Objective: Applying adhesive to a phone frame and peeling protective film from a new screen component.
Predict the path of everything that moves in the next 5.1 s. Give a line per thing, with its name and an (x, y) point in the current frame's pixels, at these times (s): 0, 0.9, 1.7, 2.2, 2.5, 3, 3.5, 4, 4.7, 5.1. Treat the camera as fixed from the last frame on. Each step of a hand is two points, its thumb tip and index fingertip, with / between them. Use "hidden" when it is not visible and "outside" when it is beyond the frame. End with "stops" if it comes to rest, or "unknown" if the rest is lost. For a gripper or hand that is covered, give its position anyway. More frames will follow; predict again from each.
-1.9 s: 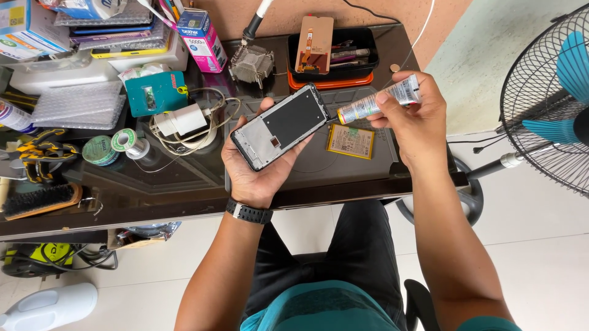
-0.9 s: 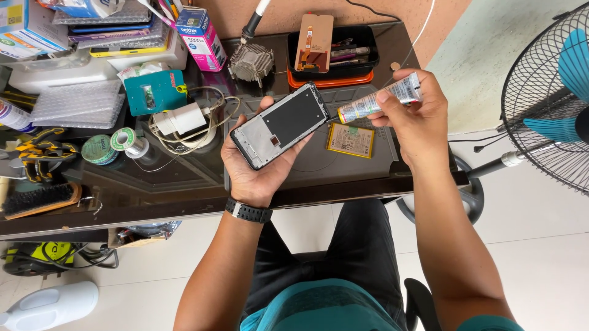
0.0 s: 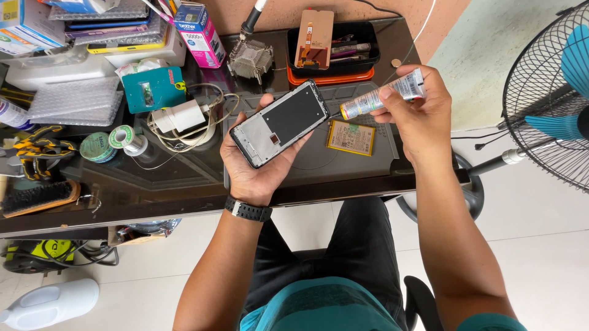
yellow T-7000 glue tube: (383, 97) (385, 95) (385, 94) (384, 93) (384, 92) (384, 91) (383, 88) (382, 87) stops
right hand: (386, 88)/(400, 71) (389, 89)/(402, 72) (389, 86)/(402, 70) (384, 86)/(399, 72) (386, 83)/(398, 69) (383, 84)/(397, 68) (384, 81)/(396, 67) stops

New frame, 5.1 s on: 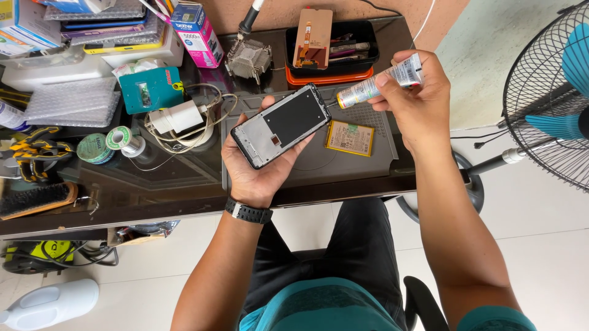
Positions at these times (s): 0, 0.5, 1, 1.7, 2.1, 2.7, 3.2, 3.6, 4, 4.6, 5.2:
black and silver phone frame: (281, 126) (281, 126) (281, 126) (280, 128) (282, 132) (267, 134) (243, 153) (240, 160) (223, 169) stops
yellow T-7000 glue tube: (379, 83) (380, 82) (383, 87) (393, 108) (498, 56) (356, 137) (331, 142) (320, 142) (290, 135) (242, 123) (263, 132)
small white glue cap: hidden hidden hidden hidden hidden hidden (282, 101) (282, 101) (282, 101) (282, 100) (295, 76)
left hand: (243, 116)/(269, 102) (243, 116)/(268, 102) (242, 117)/(267, 101) (234, 125)/(254, 108) (238, 126)/(264, 106) (223, 121)/(257, 107) (167, 132)/(232, 132) (171, 133)/(197, 147) (239, 148)/(214, 130) (266, 118)/(253, 111) (284, 127)/(269, 118)
right hand: (380, 76)/(394, 62) (381, 75)/(394, 60) (385, 79)/(396, 66) (414, 111)/(384, 105) (512, 62)/(498, 59) (358, 134)/(339, 117) (331, 139)/(318, 125) (316, 143)/(312, 126) (290, 138)/(288, 121) (286, 104)/(285, 102) (303, 72)/(297, 67)

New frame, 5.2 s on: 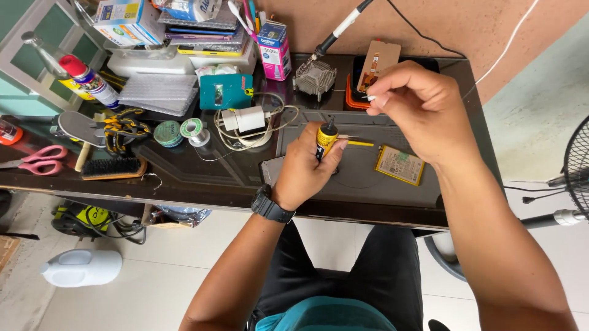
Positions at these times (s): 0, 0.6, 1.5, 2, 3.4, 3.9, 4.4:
yellow T-7000 glue tube: (325, 143) (337, 150) (340, 151) (341, 151) (355, 155) (355, 157) (362, 156)
small white glue cap: (371, 97) (363, 121) (365, 123) (365, 125) (378, 141) (381, 144) hidden
left hand: (346, 141)/(333, 132) (354, 148)/(343, 137) (357, 150)/(347, 140) (356, 152)/(347, 141) (358, 163)/(355, 143) (359, 163)/(357, 145) (371, 161)/(371, 141)
right hand: (377, 96)/(373, 91) (368, 113)/(360, 107) (371, 116)/(365, 110) (373, 117)/(365, 112) (387, 113)/(365, 115) (379, 144)/(390, 146) (382, 133)/(402, 155)

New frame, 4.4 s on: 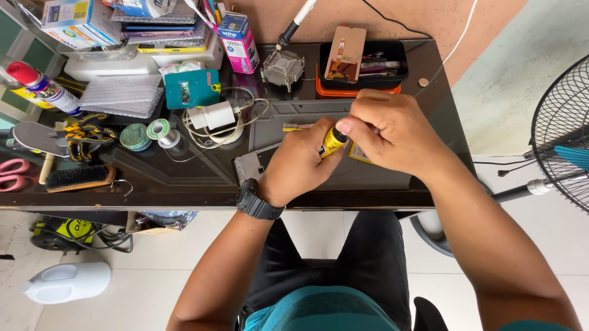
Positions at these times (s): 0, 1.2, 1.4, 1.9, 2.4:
yellow T-7000 glue tube: (330, 143) (394, 91) (380, 105) (382, 101) (343, 133)
small white glue cap: hidden (427, 54) (395, 83) (393, 71) (346, 91)
left hand: (340, 148)/(338, 128) (316, 131)/(327, 125) (318, 137)/(327, 131) (331, 140)/(335, 132) (344, 131)/(344, 117)
right hand: (343, 118)/(366, 139) (394, 91)/(408, 78) (376, 115)/(390, 95) (379, 111)/(387, 101) (344, 144)/(349, 122)

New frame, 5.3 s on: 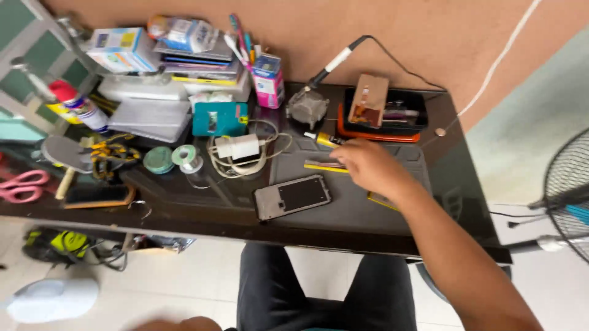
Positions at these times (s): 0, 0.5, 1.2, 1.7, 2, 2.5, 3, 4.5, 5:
phone screen with orange flex cable: (369, 100) (369, 100) (369, 100) (369, 100) (369, 100) (369, 100) (369, 100) (381, 114) (349, 163)
right hand: (344, 160)/(331, 157) (340, 177)/(341, 172) (341, 177)/(342, 179) (353, 197)/(344, 204) (350, 178)/(342, 181) (334, 170)/(325, 169) (351, 149)/(345, 146) (394, 118)/(406, 99) (363, 183)/(373, 155)

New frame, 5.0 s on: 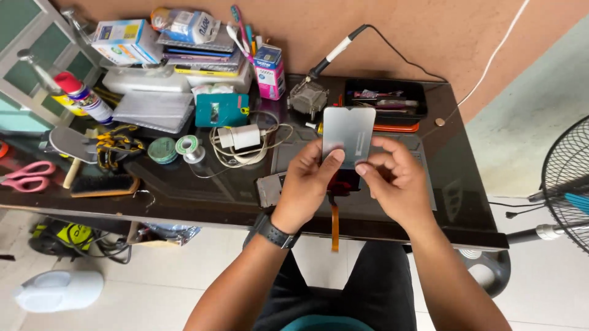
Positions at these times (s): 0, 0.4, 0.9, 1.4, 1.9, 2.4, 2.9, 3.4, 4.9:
phone screen with orange flex cable: (347, 147) (366, 165) (340, 181) (248, 184) (255, 172) (286, 167) (330, 166) (329, 178) (329, 182)
metal tweezers: (328, 149) (328, 149) (328, 149) (328, 149) (322, 149) (347, 146) (365, 149) (371, 149) (371, 149)
left hand: (341, 150)/(346, 140) (356, 165)/(362, 163) (330, 183)/(335, 184) (237, 184)/(244, 173) (242, 173)/(251, 168) (271, 167)/(284, 156) (320, 168)/(329, 155) (326, 187)/(332, 167) (325, 188)/(331, 168)
right hand: (361, 167)/(371, 140) (417, 135)/(402, 128) (379, 143)/(368, 138) (349, 148)/(343, 146) (339, 153)/(333, 150) (364, 154)/(356, 145) (378, 156)/(373, 150) (402, 102)/(395, 108) (379, 103)/(378, 98)

